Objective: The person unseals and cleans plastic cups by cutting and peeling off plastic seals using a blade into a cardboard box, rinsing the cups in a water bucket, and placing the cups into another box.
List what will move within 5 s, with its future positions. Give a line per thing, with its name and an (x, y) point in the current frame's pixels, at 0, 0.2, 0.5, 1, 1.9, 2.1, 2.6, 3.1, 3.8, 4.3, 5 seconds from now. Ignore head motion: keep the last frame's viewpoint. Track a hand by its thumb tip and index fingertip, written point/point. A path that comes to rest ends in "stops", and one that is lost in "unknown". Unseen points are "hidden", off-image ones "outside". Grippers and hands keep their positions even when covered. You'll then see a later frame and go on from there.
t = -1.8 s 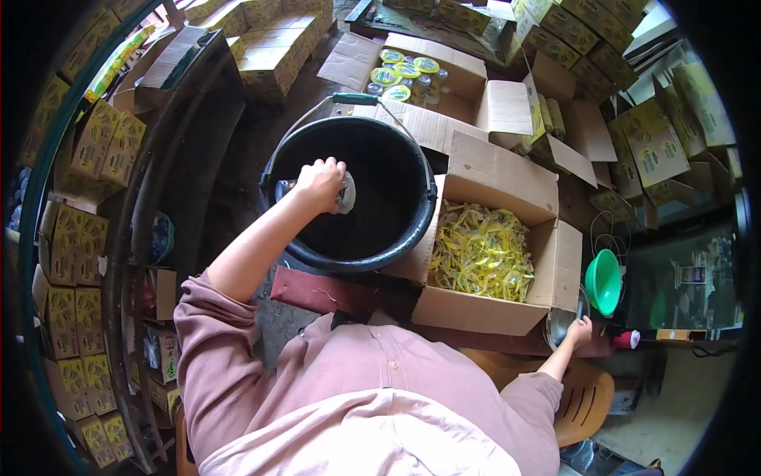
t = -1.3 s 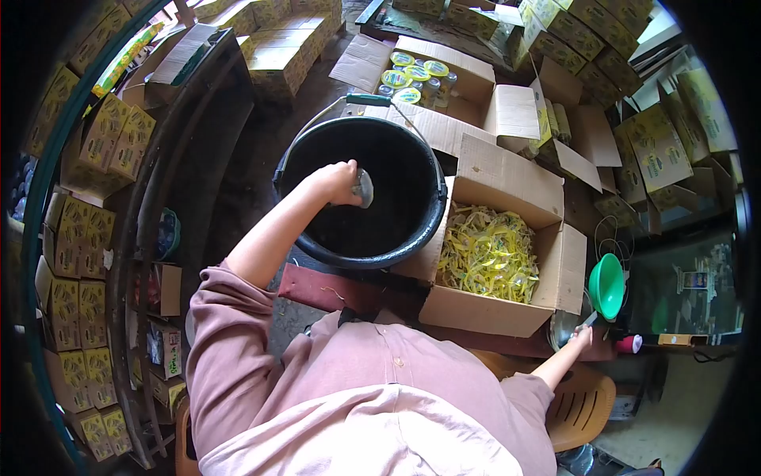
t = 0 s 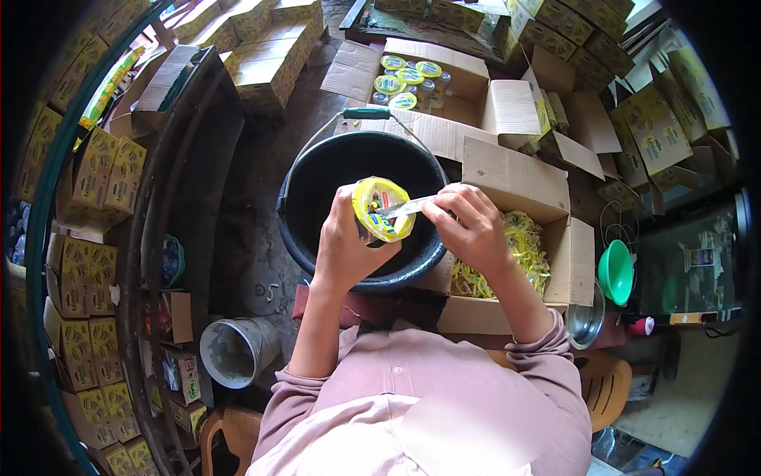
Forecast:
clear plastic cup with yellow rim: (380, 212) (384, 213) (389, 215) (401, 224) (456, 250) (483, 263) (542, 290) (552, 270) (549, 287) (549, 294) (552, 265)
small metal blade: (404, 208) (405, 210) (409, 214) (420, 220) (480, 245) (507, 262) (577, 267) (581, 262) (585, 255) (587, 248) (582, 242)
yellow printed plastic seal: (384, 208) (388, 210) (391, 213) (406, 218) (465, 249) (494, 262) (551, 285) (564, 262) (560, 275) (565, 266) (558, 259)
left hand: (394, 231)/(368, 191) (394, 225)/(369, 192) (405, 230)/(376, 193) (413, 247)/(395, 200) (463, 273)/(454, 221) (487, 288)/(480, 232) (542, 320)/(556, 277) (556, 293)/(559, 239) (554, 314)/(562, 283) (556, 306)/(566, 281) (554, 287)/(560, 260)
right hand: (434, 217)/(429, 207) (436, 224)/(427, 210) (442, 229)/(431, 214) (443, 223)/(430, 191) (498, 257)/(502, 253) (521, 270)/(527, 266) (566, 286)/(577, 283) (579, 272)/(587, 269) (574, 278)/(582, 275) (578, 270)/(584, 267) (574, 263)/(579, 259)

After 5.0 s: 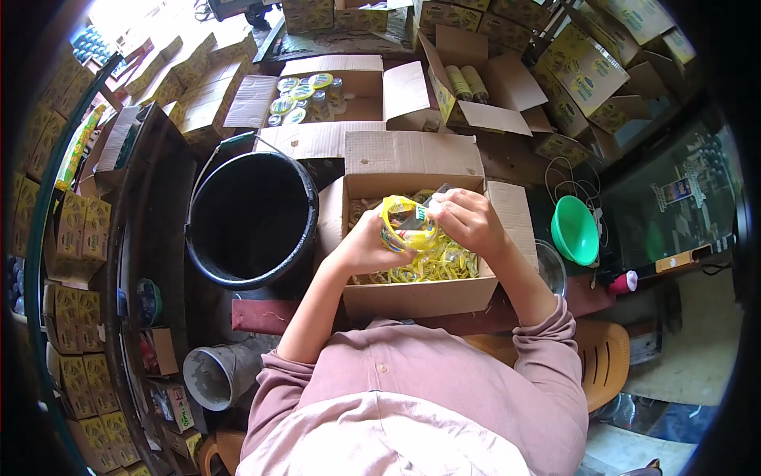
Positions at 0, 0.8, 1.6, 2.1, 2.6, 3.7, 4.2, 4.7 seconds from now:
clear plastic cup with yellow rim: (403, 228) (399, 265) (395, 255) (403, 266) (400, 237) (399, 225) (379, 203) (384, 214)
small metal blade: (438, 194) (432, 207) (425, 191) (421, 185) (436, 176) hidden (462, 190) (424, 198)
yellow printed plastic seal: (409, 220) (420, 249) (419, 237) (424, 242) (416, 210) hidden hidden hidden
left hand: (413, 252)/(416, 222) (400, 293)/(417, 289) (368, 246)/(411, 273) (387, 242)/(432, 280) (402, 233)/(417, 206) (402, 260)/(407, 203) (398, 227)/(369, 179) (401, 242)/(377, 187)
right hand: (436, 220)/(435, 214) (428, 237)/(431, 231) (425, 223)/(430, 216) (418, 221)/(422, 212) (427, 206)/(429, 195) (478, 241)/(472, 236) (454, 204)/(456, 196) (423, 217)/(430, 204)

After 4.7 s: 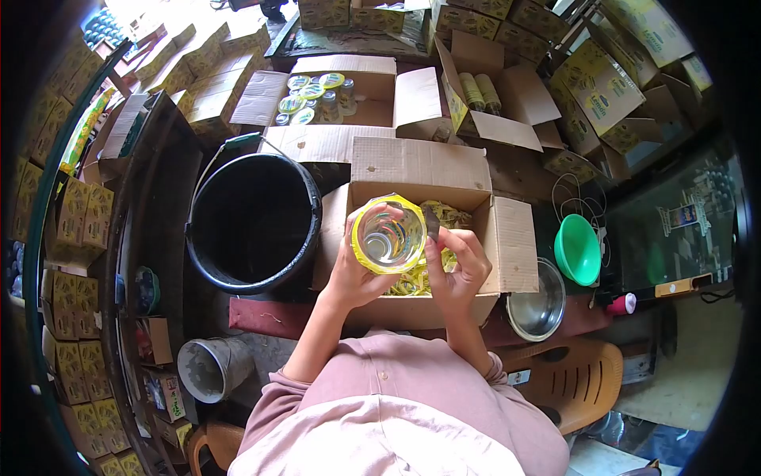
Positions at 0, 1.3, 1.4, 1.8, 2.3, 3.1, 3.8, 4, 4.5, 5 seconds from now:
clear plastic cup with yellow rim: (388, 234) (392, 236) (392, 237) (397, 251) (398, 256) (398, 238) (401, 245) (407, 252) (403, 239) (399, 238)
small metal blade: (430, 221) (433, 219) (432, 220) (434, 224) (430, 226) (434, 221) (441, 226) (441, 226) (444, 232) (442, 235)
left hand: (403, 263)/(383, 207) (415, 266)/(395, 213) (414, 267)/(395, 214) (413, 281)/(404, 228) (406, 290)/(409, 234) (419, 266)/(399, 216) (418, 276)/(408, 225) (419, 282)/(415, 232) (415, 272)/(403, 216) (424, 267)/(405, 216)
right hand: (427, 241)/(435, 228) (431, 241)/(436, 222) (431, 243)/(436, 224) (434, 245)/(437, 227) (434, 251)/(436, 230) (435, 242)/(438, 224) (437, 248)/(442, 231) (438, 248)/(443, 230) (438, 254)/(445, 236) (438, 254)/(445, 240)

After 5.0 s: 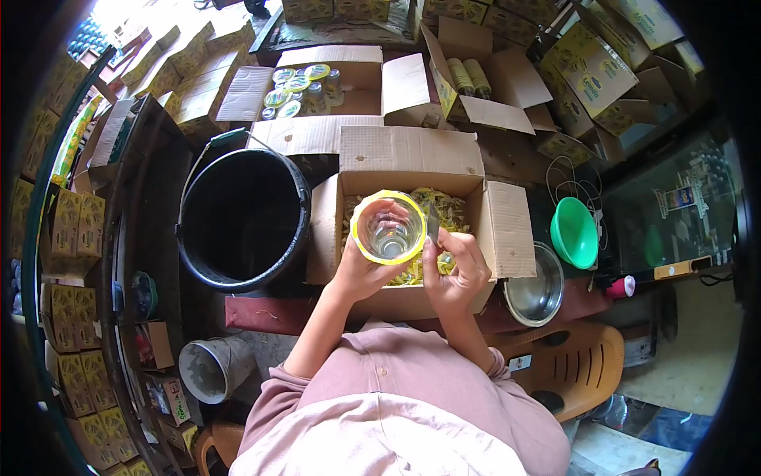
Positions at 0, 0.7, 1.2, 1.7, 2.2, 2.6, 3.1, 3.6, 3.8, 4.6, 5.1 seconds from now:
clear plastic cup with yellow rim: (389, 227) (403, 248) (397, 230) (407, 245) (394, 226) (391, 219) (393, 218) (395, 220) (396, 224) (396, 225) (398, 233)
small metal blade: (433, 221) (436, 218) (435, 222) (439, 216) (441, 222) (433, 226) (433, 212) (434, 206) (434, 202) (436, 212) (432, 207)
left hand: (416, 256)/(393, 203) (414, 281)/(413, 229) (418, 260)/(391, 211) (417, 275)/(412, 219) (405, 259)/(393, 202) (405, 251)/(383, 199) (406, 248)/(378, 197) (407, 253)/(383, 198) (407, 259)/(387, 200) (412, 258)/(396, 202) (407, 265)/(401, 211)
right hand: (430, 242)/(436, 227) (435, 242)/(438, 223) (435, 240)/(439, 224) (439, 237)/(444, 221) (434, 246)/(441, 230) (427, 247)/(434, 234) (426, 234)/(433, 220) (430, 228)/(436, 212) (430, 226)/(435, 208) (431, 233)/(436, 219) (434, 227)/(436, 211)

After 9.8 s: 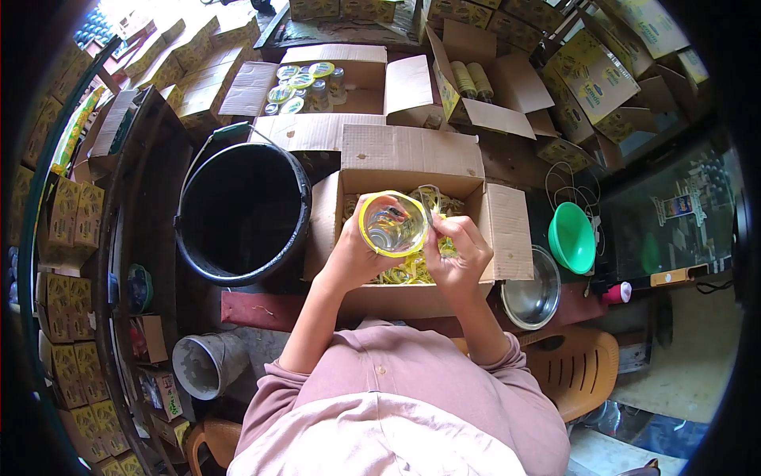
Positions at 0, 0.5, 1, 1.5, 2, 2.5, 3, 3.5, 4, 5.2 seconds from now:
left hand: (410, 251)/(393, 204) (413, 249)/(396, 205) (409, 259)/(403, 214) (413, 250)/(384, 198) (409, 246)/(393, 189) (413, 247)/(395, 194) (413, 250)/(399, 200) stops

